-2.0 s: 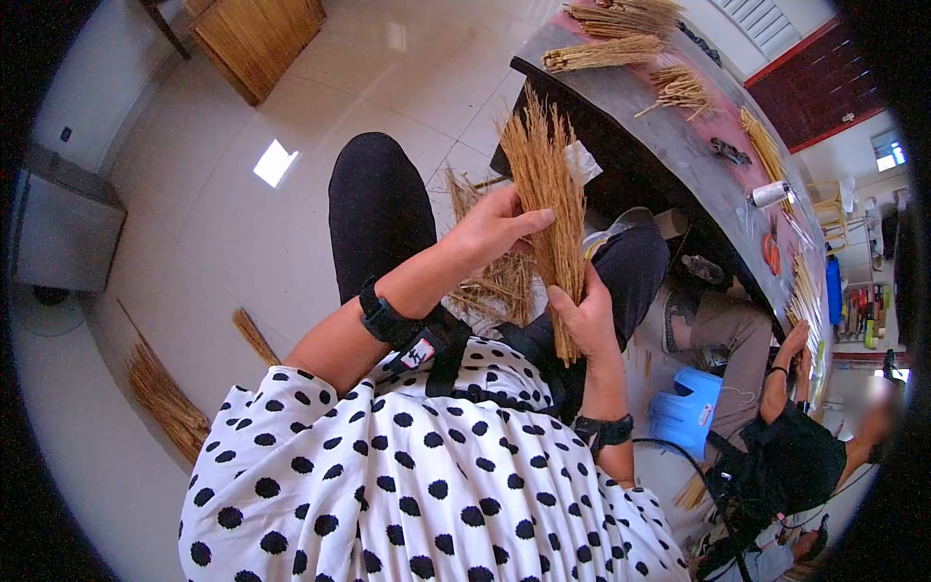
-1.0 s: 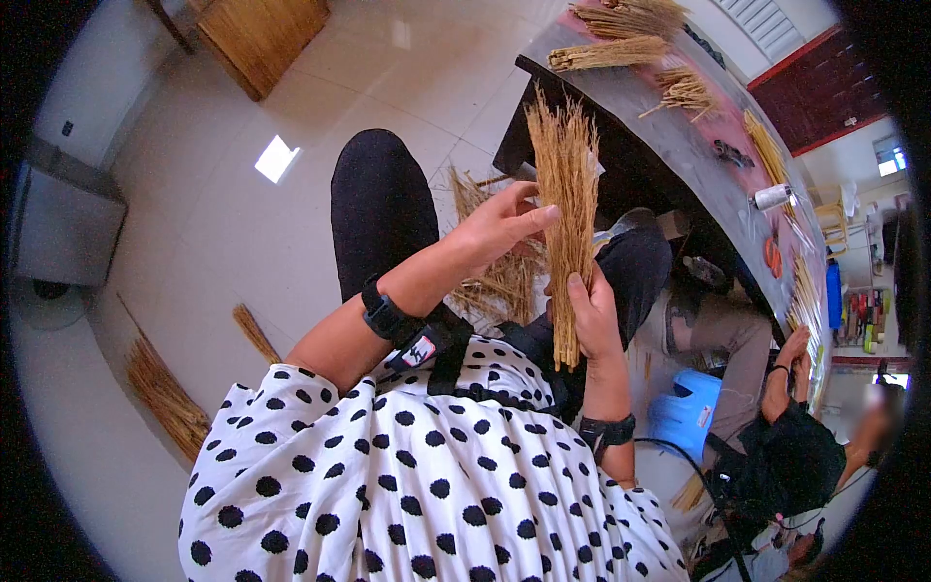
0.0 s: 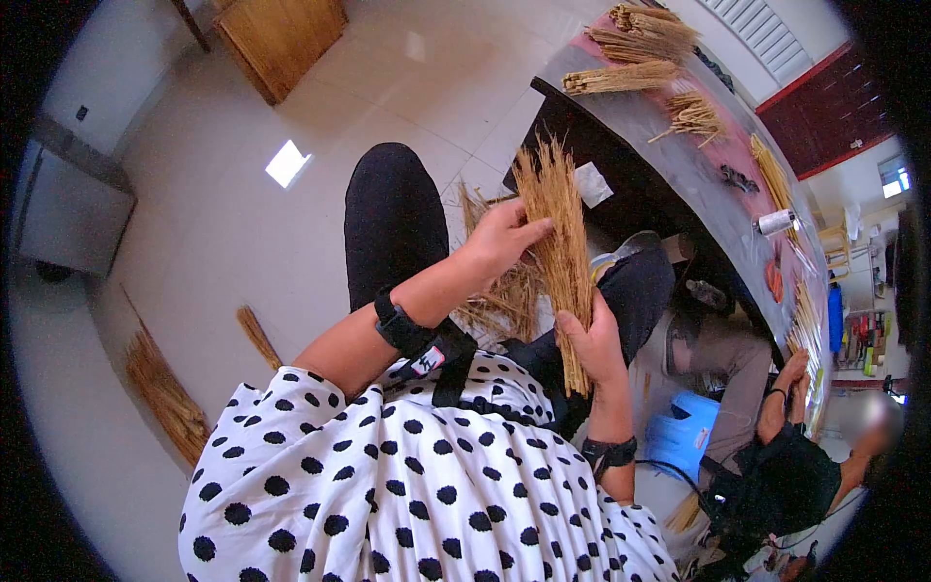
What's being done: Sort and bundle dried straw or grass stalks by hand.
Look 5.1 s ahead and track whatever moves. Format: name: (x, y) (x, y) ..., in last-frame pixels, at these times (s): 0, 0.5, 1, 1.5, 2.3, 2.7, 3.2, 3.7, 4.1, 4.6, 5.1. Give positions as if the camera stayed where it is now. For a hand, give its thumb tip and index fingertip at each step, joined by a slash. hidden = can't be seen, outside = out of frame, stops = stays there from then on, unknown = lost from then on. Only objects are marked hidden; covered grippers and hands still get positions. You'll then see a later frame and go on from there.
bundle of dried straw stalks: (563, 259) (576, 280) (569, 283) (574, 284) (573, 292) (562, 304) (569, 300) (581, 293) (580, 297) (583, 289) (570, 281)
left hand: (552, 226)/(556, 223) (442, 112)/(456, 128) (492, 189)/(512, 178) (495, 198)/(505, 191) (484, 140)/(487, 139) (523, 200)/(542, 190) (515, 183)/(514, 175) (497, 169)/(505, 156) (518, 201)/(521, 197) (524, 187)/(513, 182) (450, 102)/(446, 95)
right hand: (562, 311)/(571, 286) (584, 331)/(580, 313) (577, 335)/(570, 318) (580, 337)/(573, 321) (585, 350)/(576, 328) (575, 358)/(570, 338) (581, 357)/(572, 334) (593, 349)/(579, 327) (591, 353)/(576, 328) (596, 345)/(572, 323) (595, 338)/(575, 315)

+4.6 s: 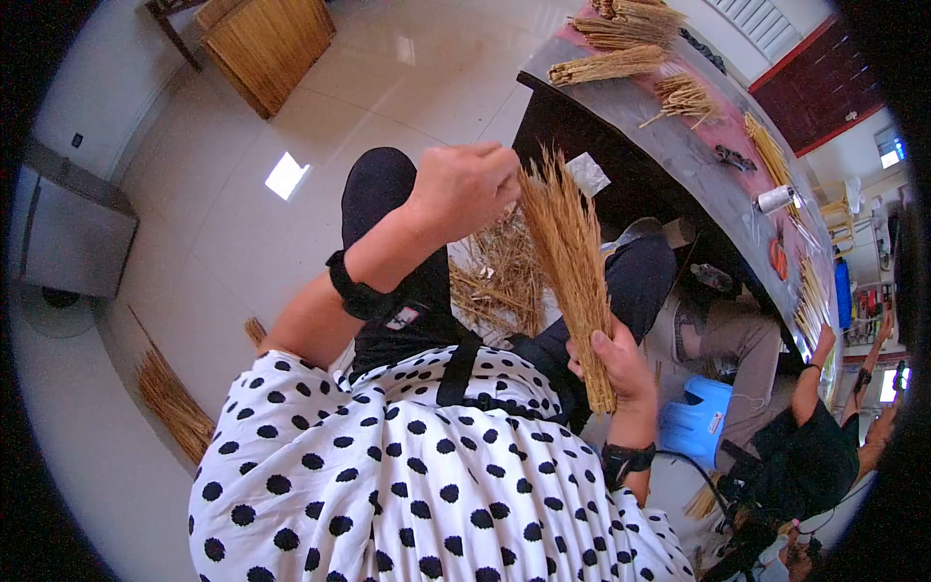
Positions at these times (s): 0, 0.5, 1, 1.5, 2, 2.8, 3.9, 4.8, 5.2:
bundle of dried straw stalks: (579, 276) (566, 270) (593, 283) (576, 299) (584, 291) (594, 295) (624, 273) (578, 231) (574, 235)
left hand: (512, 180)/(501, 176) (434, 103)/(430, 96) (505, 165)/(523, 147) (515, 193)/(528, 185) (452, 102)/(458, 107) (505, 201)/(517, 190) (492, 138)/(494, 124) (561, 235)/(568, 226) (553, 226)/(556, 224)
right hand: (595, 332)/(572, 313) (594, 325)/(574, 304) (616, 334)/(589, 320) (603, 353)/(578, 336) (619, 355)/(581, 336) (625, 355)/(589, 342) (639, 321)/(604, 314) (580, 266)/(571, 249) (575, 278)/(568, 261)

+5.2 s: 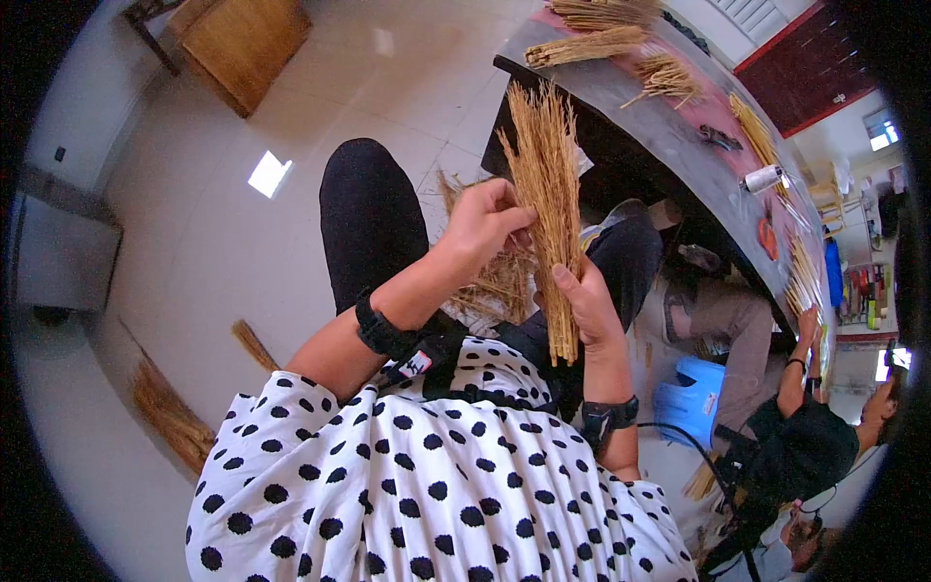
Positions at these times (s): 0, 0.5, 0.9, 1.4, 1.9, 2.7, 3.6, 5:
bundle of dried straw stalks: (554, 218) (581, 231) (566, 227) (552, 219) (605, 217) (618, 180) (633, 181) (840, 496)
left hand: (531, 209)/(535, 207) (489, 165)/(498, 185) (557, 239)/(557, 227) (532, 210)/(539, 215) (197, 365)/(328, 404) outside outside/(245, 575) unknown
right hand: (556, 262)/(550, 245) (597, 266)/(561, 265) (595, 255)/(543, 262) (562, 272)/(543, 266) (615, 263)/(576, 259) (634, 245)/(582, 229) (651, 245)/(592, 215) (753, 563)/(771, 536)

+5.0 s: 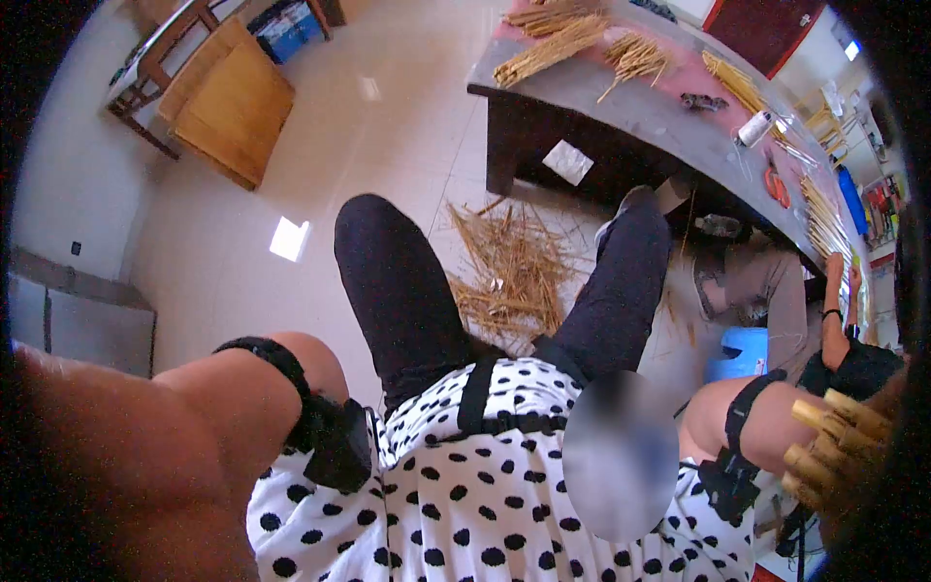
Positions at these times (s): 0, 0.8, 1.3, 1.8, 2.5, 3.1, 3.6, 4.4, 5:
bundle of dried straw stalks: hidden hidden (887, 216) (555, 180) (535, 213) (536, 199) (535, 207) (529, 217) (559, 212)
right hand: (784, 541)/(792, 511) (835, 503)/(840, 483) (744, 297)/(805, 199) (552, 288)/(530, 246) (557, 271)/(532, 280) (556, 255)/(537, 250) (565, 257)/(536, 274) (557, 268)/(536, 282) (582, 261)/(562, 274)

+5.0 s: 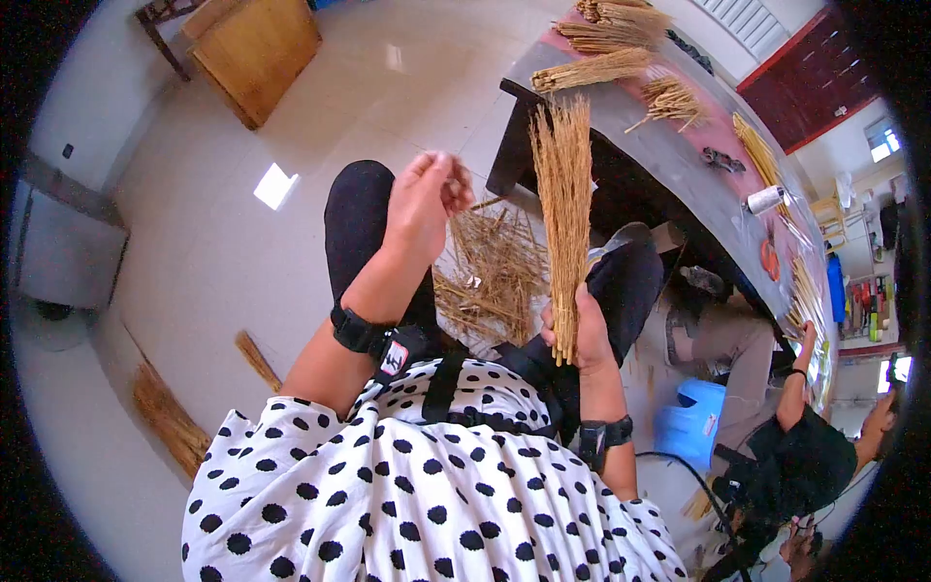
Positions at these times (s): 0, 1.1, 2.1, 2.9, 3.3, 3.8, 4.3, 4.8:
bundle of dried straw stalks: (566, 230) (552, 193) (543, 199) (549, 224) (542, 230) (540, 244) (559, 253) (548, 242)
left hand: (445, 156)/(453, 159) (523, 199)/(526, 223) (501, 222)/(504, 223) (534, 230)/(547, 219) (528, 222)/(534, 212) (511, 197)/(518, 193) (447, 142)/(462, 150) (535, 223)/(540, 205)
right hand: (577, 283)/(552, 291) (565, 264)/(565, 260) (525, 279)/(529, 268) (537, 286)/(545, 255) (536, 284)/(547, 261) (540, 298)/(546, 275) (558, 312)/(556, 292) (543, 292)/(566, 260)

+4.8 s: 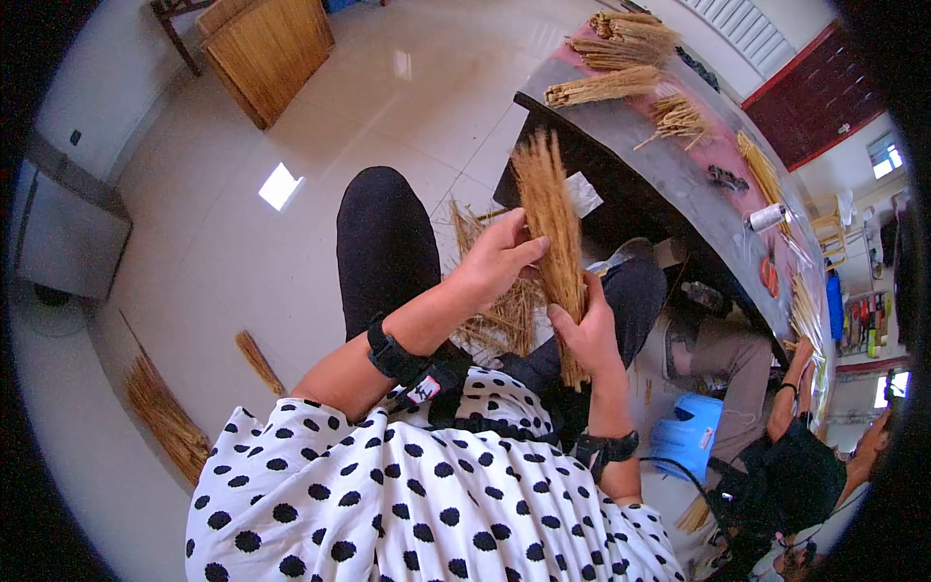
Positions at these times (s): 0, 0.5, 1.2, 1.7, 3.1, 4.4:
bundle of dried straw stalks: (560, 256) (570, 279) (562, 277) (552, 290) (581, 290) (583, 303)
left hand: (548, 237)/(553, 220) (476, 159)/(491, 175) (524, 212)/(529, 222) (524, 202)/(536, 207) (513, 192)/(530, 196) (535, 203)/(545, 212)
right hand: (553, 304)/(575, 274) (563, 315)/(558, 301) (554, 314)/(567, 294) (543, 333)/(569, 312) (568, 332)/(580, 314) (599, 337)/(571, 331)

